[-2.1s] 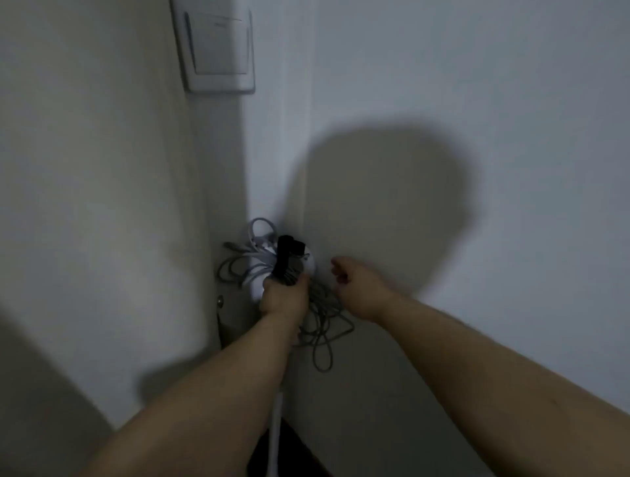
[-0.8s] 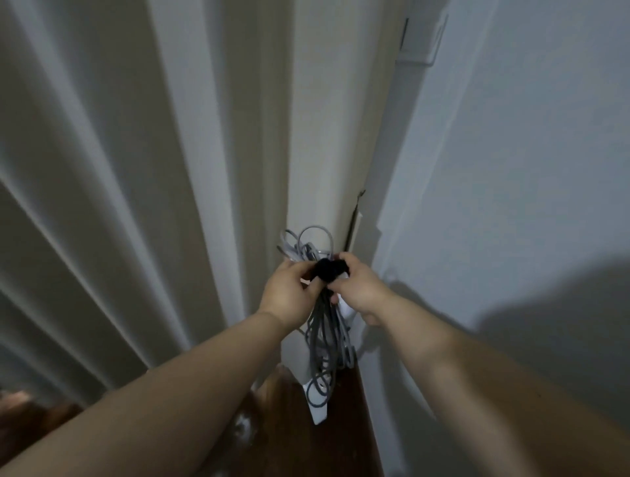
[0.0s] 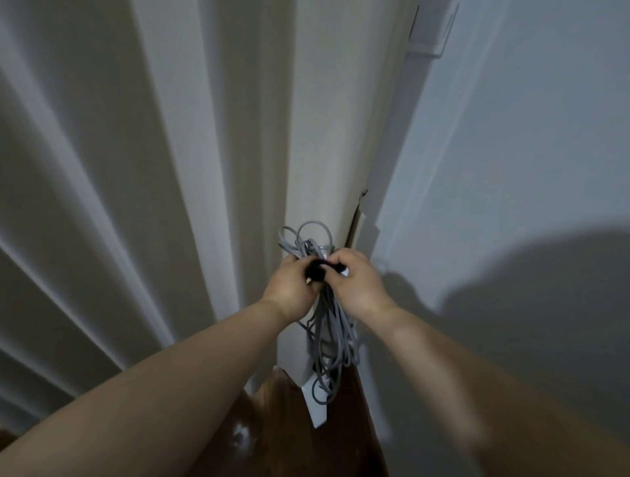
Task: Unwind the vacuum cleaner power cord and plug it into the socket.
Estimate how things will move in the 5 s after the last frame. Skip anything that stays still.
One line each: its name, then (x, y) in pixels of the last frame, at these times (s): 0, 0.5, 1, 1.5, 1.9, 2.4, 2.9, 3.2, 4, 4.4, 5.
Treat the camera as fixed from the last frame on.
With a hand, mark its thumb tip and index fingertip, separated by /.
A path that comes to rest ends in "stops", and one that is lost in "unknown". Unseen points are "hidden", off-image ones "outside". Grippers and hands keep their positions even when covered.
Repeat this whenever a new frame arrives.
white stick vacuum cleaner: (340, 329) (345, 311) (334, 308) (330, 314) (337, 321) (345, 326) (336, 320) (340, 319) (342, 316) (359, 312) (418, 415)
grey power cord: (327, 320) (314, 311) (311, 316) (302, 320) (318, 323) (327, 329) (317, 327) (317, 326) (321, 327) (337, 334) (436, 411)
black velcro strap: (320, 269) (348, 257) (339, 253) (357, 275) (376, 285) (369, 288) (357, 275) (361, 297) (332, 257) (325, 255) (332, 405)
left hand: (323, 275)/(324, 262) (325, 262)/(323, 263) (332, 259)/(303, 258) (315, 268)/(302, 258) (336, 264)/(313, 257) (352, 271)/(323, 262) (328, 263)/(311, 256) (332, 256)/(315, 257) (341, 257)/(326, 262) (338, 259)/(346, 265) (320, 337)/(333, 344)
right hand: (320, 266)/(320, 268) (378, 237)/(367, 240) (349, 237)/(343, 238) (384, 234)/(377, 243) (420, 263)/(416, 278) (370, 267)/(369, 289) (357, 276)/(367, 287) (390, 300)/(399, 314) (331, 296)/(323, 290) (322, 292)/(331, 293) (433, 361)/(440, 373)

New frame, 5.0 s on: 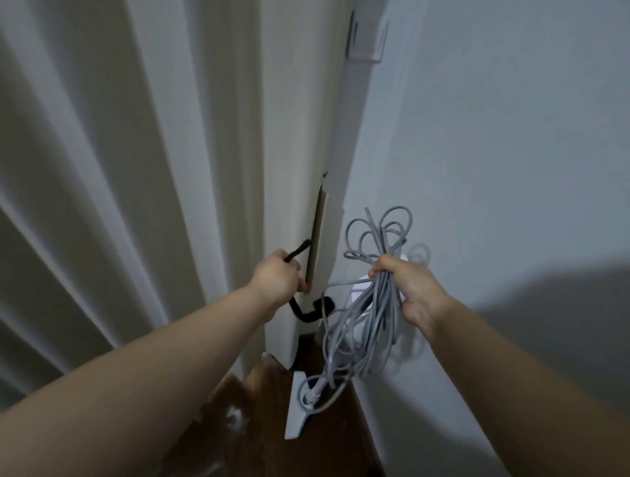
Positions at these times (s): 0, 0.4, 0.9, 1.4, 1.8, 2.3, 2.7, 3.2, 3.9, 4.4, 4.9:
white stick vacuum cleaner: (362, 310) outside outside outside outside outside outside outside outside outside outside
grey power cord: (374, 305) outside outside outside outside outside outside outside outside outside outside
black velcro strap: (300, 310) outside outside outside outside outside outside outside outside outside outside
left hand: (289, 262)/(299, 266) (427, 417)/(417, 411) outside outside outside outside outside outside outside outside outside
right hand: (372, 273)/(375, 276) (473, 422)/(480, 429) outside outside outside outside outside outside outside outside outside

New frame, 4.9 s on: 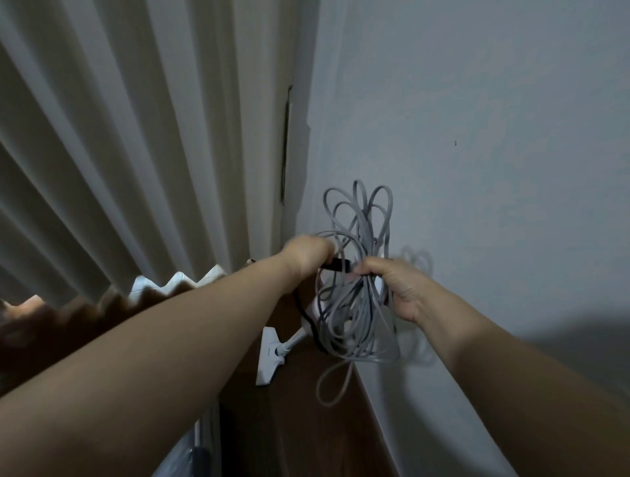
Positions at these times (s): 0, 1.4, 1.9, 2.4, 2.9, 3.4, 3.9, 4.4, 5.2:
white stick vacuum cleaner: (349, 300) (387, 325) outside hidden hidden hidden hidden hidden hidden
grey power cord: (359, 280) (410, 295) outside hidden hidden hidden hidden outside outside
black velcro strap: (303, 310) (333, 316) (466, 448) outside hidden hidden hidden outside outside
left hand: (328, 259)/(332, 264) (352, 278)/(359, 283) (562, 401)/(554, 414) unknown
right hand: (353, 276)/(348, 276) (406, 270)/(410, 279) outside unknown

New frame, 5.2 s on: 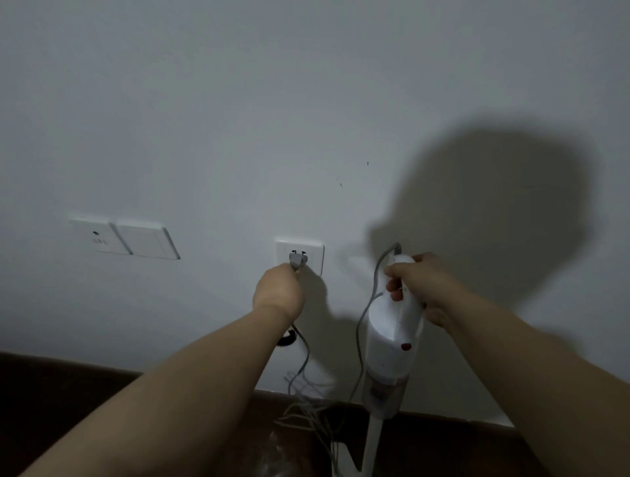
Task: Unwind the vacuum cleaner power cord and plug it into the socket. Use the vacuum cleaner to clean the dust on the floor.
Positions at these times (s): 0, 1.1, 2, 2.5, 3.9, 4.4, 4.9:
white stick vacuum cleaner: (392, 342) (413, 363) (407, 357) (414, 356) (421, 359) (585, 394) outside
grey power cord: (307, 398) (332, 423) stops
black velcro strap: (286, 337) (386, 337) (399, 359) (444, 311) (452, 339) outside outside
left hand: (288, 274)/(288, 281) (387, 296)/(392, 283) (420, 312)/(421, 298) (413, 325)/(433, 301) (414, 304)/(426, 304) (610, 332)/(600, 311) outside
right hand: (388, 270)/(395, 269) (407, 281)/(391, 285) (431, 278)/(428, 281) (474, 322)/(476, 315) (433, 299)/(440, 289) outside outside

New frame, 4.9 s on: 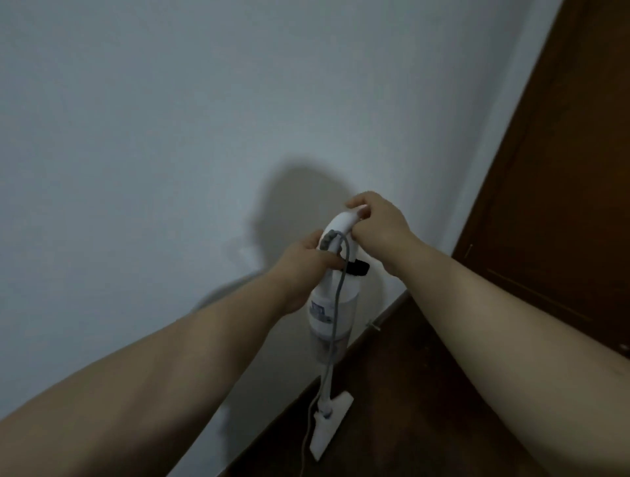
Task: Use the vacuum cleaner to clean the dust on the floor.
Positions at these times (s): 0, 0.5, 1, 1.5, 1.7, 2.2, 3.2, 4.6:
white stick vacuum cleaner: (333, 307) (442, 297) (505, 327) (543, 315) (538, 312) (524, 307) (518, 384) (517, 418)
black velcro strap: (357, 268) (443, 265) (481, 315) (510, 292) (516, 291) (528, 294) hidden (472, 424)
left hand: (354, 268)/(351, 238) (436, 277)/(457, 266) (474, 310)/(473, 303) (514, 269)/(515, 283) (519, 282)/(523, 283) (548, 283)/(540, 289) (532, 354)/(520, 353) (461, 379)/(464, 384)
right hand: (358, 226)/(345, 211) (451, 247)/(451, 253) (525, 298)/(525, 288) (562, 261)/(563, 279) (587, 261)/(575, 274) (595, 277)/(573, 302) (554, 386)/(542, 379) (536, 440)/(531, 433)

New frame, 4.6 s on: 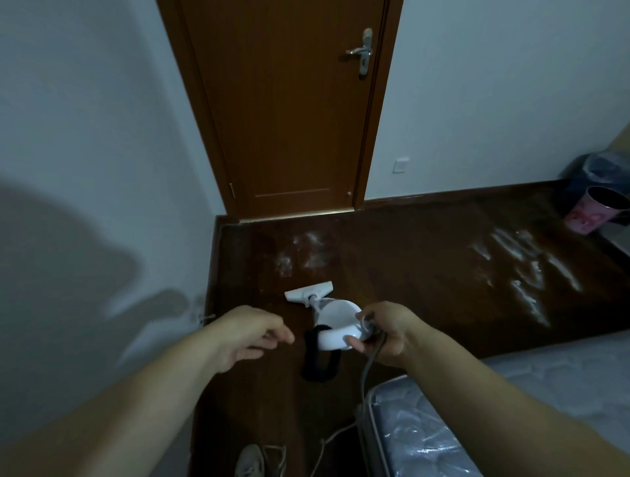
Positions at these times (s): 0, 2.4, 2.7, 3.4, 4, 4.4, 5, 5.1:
white stick vacuum cleaner: (337, 320) (309, 237) (303, 218) (302, 202) (324, 248) (346, 312) (294, 337) (285, 333)
black velcro strap: (318, 356) (298, 244) (294, 224) (292, 204) (313, 254) (330, 318) hidden hidden
left hand: (287, 336)/(292, 337) (297, 246)/(298, 248) (293, 223)/(296, 228) (296, 204)/(296, 209) (318, 257)/(318, 261) (345, 324)/(341, 327) (287, 342)/(281, 342) (276, 337)/(271, 338)

